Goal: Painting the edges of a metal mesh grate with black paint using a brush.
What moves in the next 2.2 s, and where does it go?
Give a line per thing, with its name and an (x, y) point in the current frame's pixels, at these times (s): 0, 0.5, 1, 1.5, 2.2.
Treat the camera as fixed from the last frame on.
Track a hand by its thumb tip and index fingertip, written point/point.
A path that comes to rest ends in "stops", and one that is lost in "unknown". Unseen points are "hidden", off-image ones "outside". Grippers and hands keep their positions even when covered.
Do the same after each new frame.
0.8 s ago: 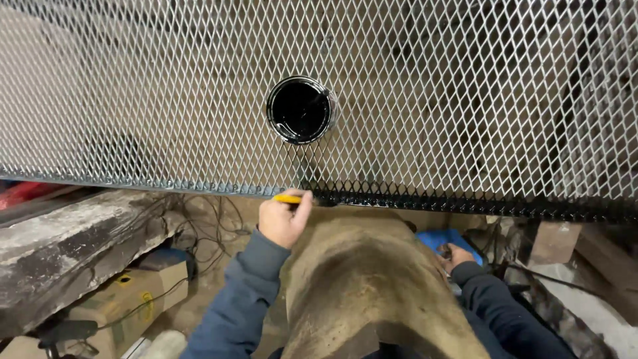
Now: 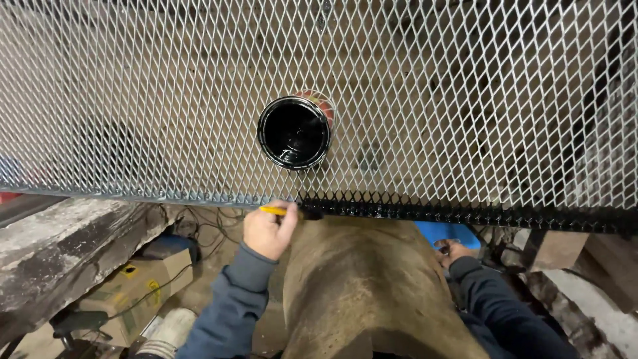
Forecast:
paintbrush with yellow handle: (290, 212) (279, 205) (305, 231) (238, 247) (316, 124)
left hand: (298, 206)/(296, 207) (293, 200)/(288, 205) (314, 230)/(312, 218) (248, 247)/(242, 237) (349, 134)/(346, 131)
right hand: (435, 251)/(438, 242) (436, 248)/(439, 239) (438, 240)/(442, 233) (449, 249)/(453, 240) (329, 174)/(383, 105)

